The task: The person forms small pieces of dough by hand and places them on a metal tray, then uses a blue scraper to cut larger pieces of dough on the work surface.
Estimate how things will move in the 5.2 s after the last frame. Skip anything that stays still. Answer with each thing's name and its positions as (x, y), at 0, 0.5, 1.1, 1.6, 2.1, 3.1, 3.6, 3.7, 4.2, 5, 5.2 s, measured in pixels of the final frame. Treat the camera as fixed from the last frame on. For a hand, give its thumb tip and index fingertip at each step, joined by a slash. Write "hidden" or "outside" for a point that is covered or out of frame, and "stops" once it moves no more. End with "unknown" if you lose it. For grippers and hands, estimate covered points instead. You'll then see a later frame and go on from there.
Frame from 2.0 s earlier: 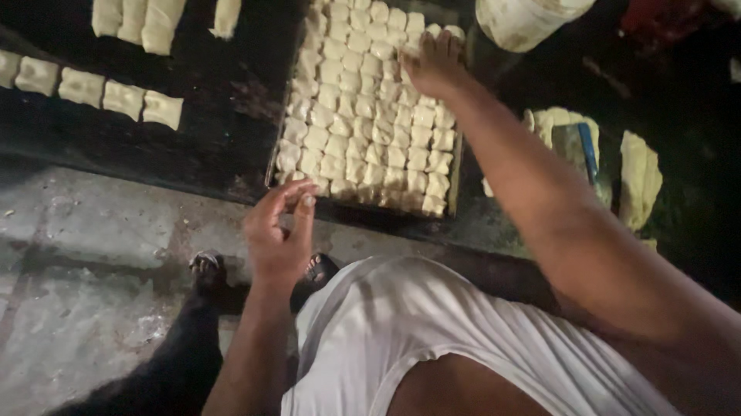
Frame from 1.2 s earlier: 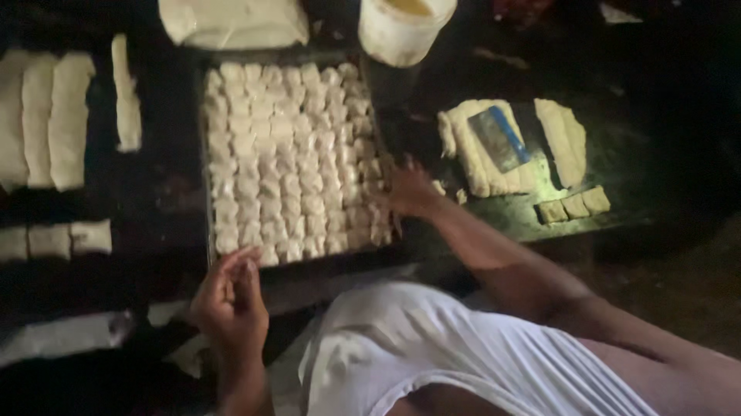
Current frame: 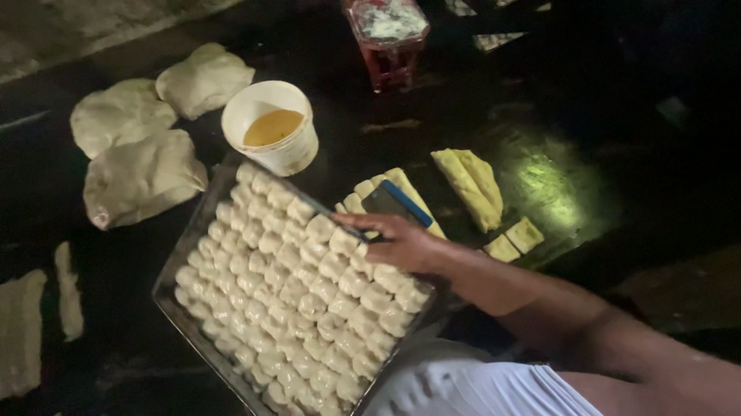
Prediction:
metal tray filled with dough pieces: (295, 295) (364, 108) hidden hidden hidden hidden hidden hidden hidden hidden hidden
small dough ball: (368, 258) (368, 258) (368, 258) (368, 258) (368, 258) (368, 258) (367, 249) (369, 249) (293, 318) (260, 342) (249, 349)
small dough piece: (501, 250) (501, 250) (501, 250) (501, 250) (501, 250) (366, 280) (275, 330) (288, 324) (266, 308) (282, 300) (299, 275)
left hand: (250, 345)/(235, 341) (354, 196)/(298, 171) (432, 166)/(411, 132) (378, 212)/(367, 193) (377, 225)/(372, 214) (369, 285)/(359, 277) (281, 328)/(269, 321) (288, 330)/(277, 321) (269, 308)/(257, 309) (283, 297)/(282, 292) (297, 277)/(291, 272)
right hand: (369, 255)/(335, 216) (464, 123)/(438, 102) outside outside (457, 74)/(459, 72) (381, 238)/(379, 228) (376, 239)/(374, 234) (376, 239)/(372, 235) (317, 288)/(311, 281) (375, 223)/(371, 221) (369, 201)/(362, 208)

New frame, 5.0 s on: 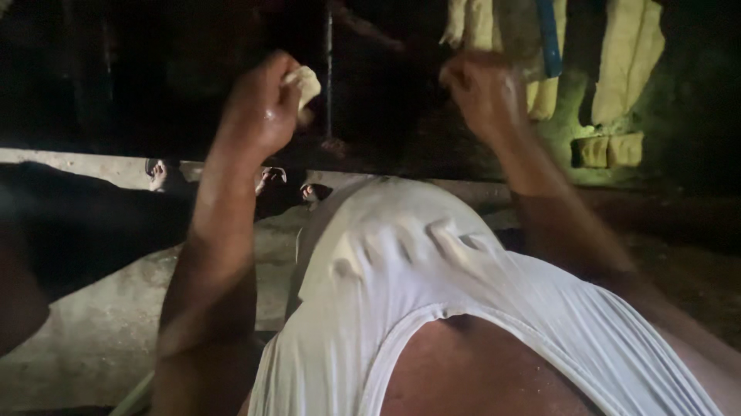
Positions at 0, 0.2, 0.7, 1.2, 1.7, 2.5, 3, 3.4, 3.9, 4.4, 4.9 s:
small dough ball: (273, 119) (260, 117) (224, 111) stops
small dough piece: (302, 86) (340, 69) (419, 93) (420, 104) (422, 96) (341, 121) (296, 109) (259, 99) (236, 102) (214, 106) (199, 80)
thin ragged dough scrap: (454, 23) (453, 11) (363, 14) stops
left hand: (301, 84)/(301, 76) (332, 71)/(325, 59) (424, 118)/(420, 90) (414, 93)/(425, 95) (413, 116)/(400, 109) (331, 111)/(332, 95) (294, 100)/(277, 92) (258, 89)/(266, 82) (252, 97)/(249, 78) (220, 101)/(219, 92) (190, 66)/(173, 40)
right hand: (451, 72)/(449, 64) (462, 38)/(446, 41) (422, 92)/(428, 81) (422, 120)/(427, 98) (428, 85)/(432, 70) (352, 96)/(356, 81) (385, 15)/(364, 6) (487, 74)/(480, 72) (580, 66)/(565, 65) (606, 71)/(596, 78) (591, 89)/(586, 78)

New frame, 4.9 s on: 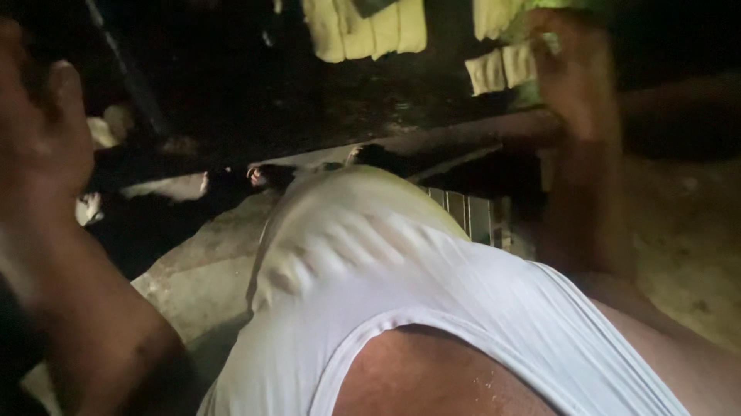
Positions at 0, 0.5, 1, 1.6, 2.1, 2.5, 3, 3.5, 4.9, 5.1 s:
small dough piece: (486, 73) (334, 104) (237, 66) (338, 47) (303, 54) (353, 58) (296, 83) (294, 90) (291, 65) (279, 66)
thin ragged dough scrap: (209, 42) (209, 42) outside (266, 22) (226, 62) stops
left hand: (71, 93)/(40, 65) (351, 114)/(345, 96) (268, 53)/(260, 37) (336, 47)/(339, 46) (314, 55)/(326, 51) (336, 59)/(335, 52) (310, 88)/(292, 97) (311, 102)/(271, 55) (308, 84)/(307, 86) (293, 75)/(301, 56)
right hand: (534, 43)/(527, 32) (390, 95)/(391, 90) outside (357, 57)/(346, 38) (338, 69)/(337, 39) (362, 47)/(351, 30) (393, 67)/(392, 39) (317, 65)/(315, 47) (310, 55)/(308, 38) (312, 83)/(315, 69)

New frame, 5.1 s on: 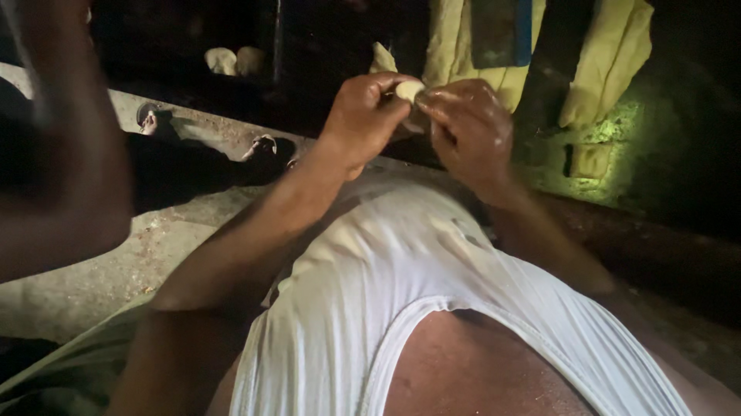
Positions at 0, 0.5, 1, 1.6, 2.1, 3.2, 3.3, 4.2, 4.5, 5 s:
small dough piece: (409, 91) (432, 101) (360, 88) (229, 64) (204, 83) (257, 80) stops
small dough piece: (591, 161) (591, 161) (591, 161) (591, 161) (591, 161) (591, 161) (591, 161) (472, 141) (474, 124) (419, 111)
left hand: (407, 102)/(419, 90) (424, 113)/(424, 79) (359, 87)/(340, 27) (197, 78)/(176, 50) (230, 80)/(228, 66) unknown
right hand: (419, 114)/(429, 104) (443, 103)/(446, 90) (469, 125)/(466, 101) (277, 80)/(282, 42) (389, 59)/(386, 52) (640, 145)/(650, 134) (632, 151)/(641, 142) (466, 157)/(486, 130) (498, 117)/(503, 99) (527, 139)/(526, 115)

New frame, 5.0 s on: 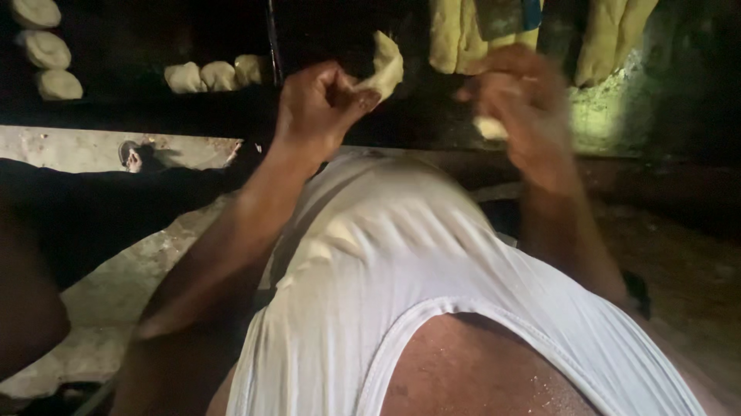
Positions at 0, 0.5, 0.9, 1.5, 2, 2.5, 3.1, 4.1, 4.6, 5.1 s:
blue-handled scraper: (509, 16) (509, 16) (509, 16) (509, 16) (509, 16) (533, 8) outside outside stops
small dough piece: (376, 83) (412, 85) (365, 64) (195, 44) (177, 75) stops
long dough strip: (528, 37) (528, 37) (528, 37) (528, 37) (528, 37) (528, 37) (528, 37) (594, 43) (594, 107) (603, 94)
left hand: (374, 93)/(353, 100) (406, 103)/(416, 92) (373, 73)/(373, 52) (150, 94)/(73, 50) (139, 68)/(122, 40) (279, 36)/(266, 7) (397, 92)/(391, 67) (516, 89)/(538, 34) (509, 125)/(515, 97) (507, 115)/(516, 87)
right hand: (489, 100)/(487, 73) (421, 94)/(434, 72) (392, 105)/(396, 82) (216, 22)/(219, 16) outside outside outside (567, 104)/(567, 82) (642, 126)/(653, 108) (589, 121)/(601, 95)

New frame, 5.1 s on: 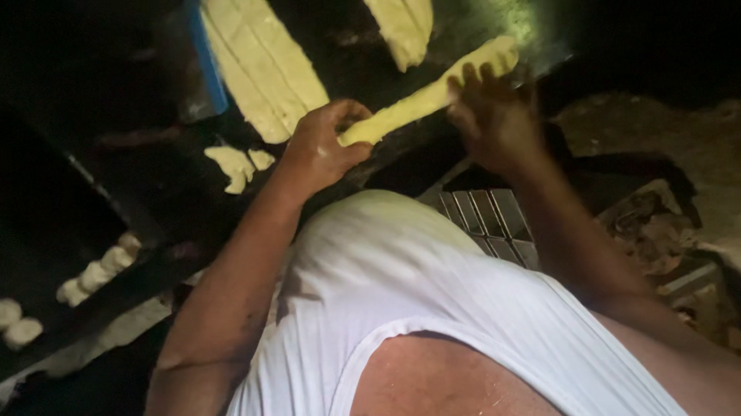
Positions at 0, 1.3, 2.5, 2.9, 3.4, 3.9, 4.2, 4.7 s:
blue-handled scraper: (195, 64) (195, 64) (373, 121) (430, 85) (528, 20) (331, 70) (328, 38) (328, 38)
long dough strip: (428, 98) (455, 77) (456, 90) hidden hidden hidden hidden hidden
square-cut dough piece: hidden hidden (338, 162) (338, 162) (338, 162) (348, 182) (212, 192) (262, 183)
left hand: (369, 147)/(367, 114) (361, 138)/(352, 117) (339, 148)/(326, 134) (329, 169)/(316, 153) (338, 175)/(325, 157) (343, 190)/(335, 183) (228, 187)/(194, 185) (289, 190)/(278, 172)
right hand: (456, 105)/(459, 70) (402, 154)/(377, 139) (406, 102)/(403, 80) (455, 70)/(449, 46) (566, 22)/(572, 4) (371, 40)/(372, 32) (302, 161)/(283, 154) (274, 154)/(269, 131)

